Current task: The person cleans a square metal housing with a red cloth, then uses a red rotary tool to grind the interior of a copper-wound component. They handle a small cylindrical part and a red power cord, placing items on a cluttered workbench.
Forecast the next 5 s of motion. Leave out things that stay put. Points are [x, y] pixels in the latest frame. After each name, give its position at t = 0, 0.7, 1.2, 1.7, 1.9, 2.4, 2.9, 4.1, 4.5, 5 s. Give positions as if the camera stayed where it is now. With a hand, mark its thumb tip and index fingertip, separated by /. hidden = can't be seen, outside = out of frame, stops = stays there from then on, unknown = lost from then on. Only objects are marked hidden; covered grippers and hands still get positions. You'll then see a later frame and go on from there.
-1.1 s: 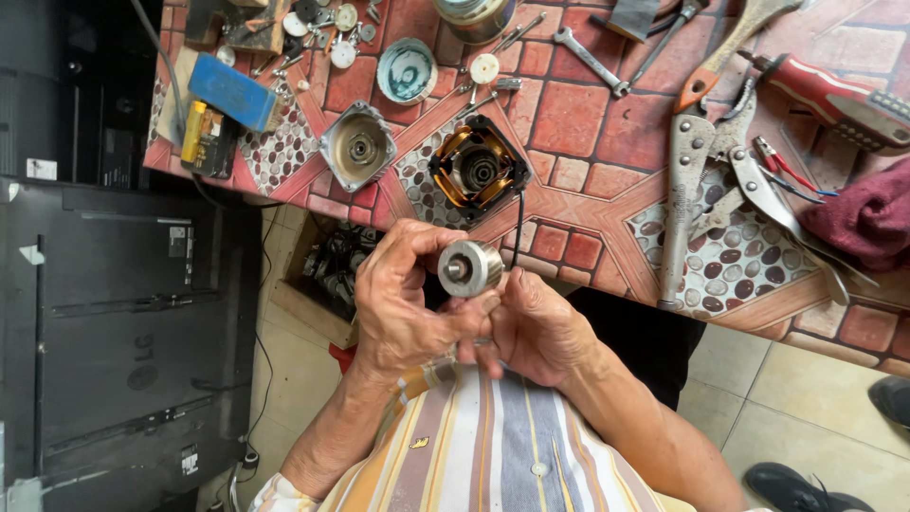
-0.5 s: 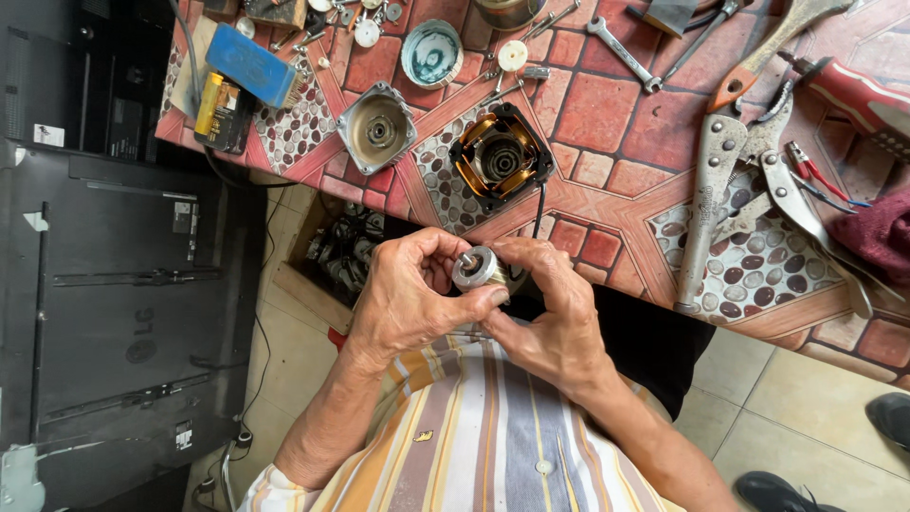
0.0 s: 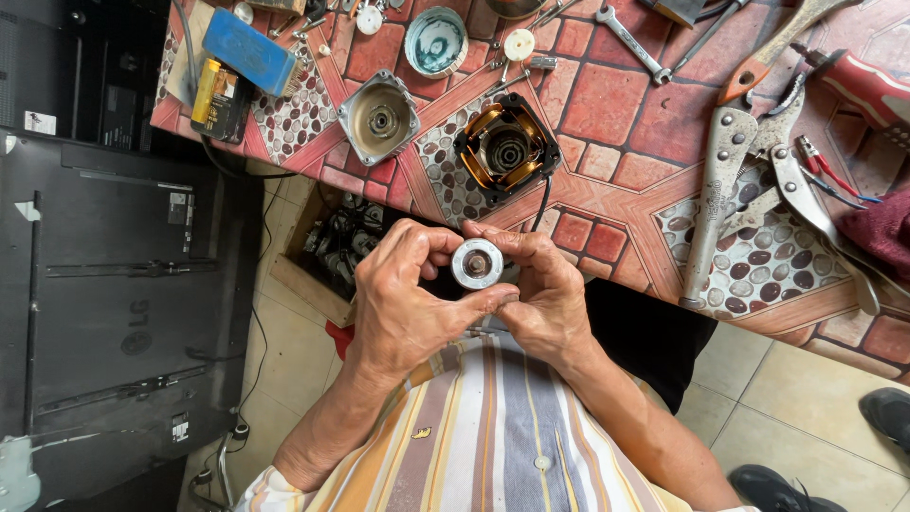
small cylindrical metal motor rotor: [478, 265] [476, 280] [469, 289] [470, 287] [469, 289] [466, 291] [463, 292] [479, 281] [592, 227] [610, 210]
left hand: [515, 293]/[462, 257] [460, 300]/[470, 255] [450, 298]/[462, 283] [451, 299]/[455, 284] [447, 300]/[451, 288] [442, 297]/[455, 286] [445, 298]/[448, 290] [413, 229]/[392, 165] [412, 162]/[337, 78] [318, 79]/[305, 44]
right hand: [469, 295]/[490, 244] [470, 319]/[481, 258] [463, 325]/[472, 273] [459, 312]/[471, 273] [459, 310]/[468, 275] [462, 318]/[466, 272] [461, 322]/[465, 274] [478, 316]/[491, 262] [567, 264]/[624, 225] [587, 238]/[643, 203]

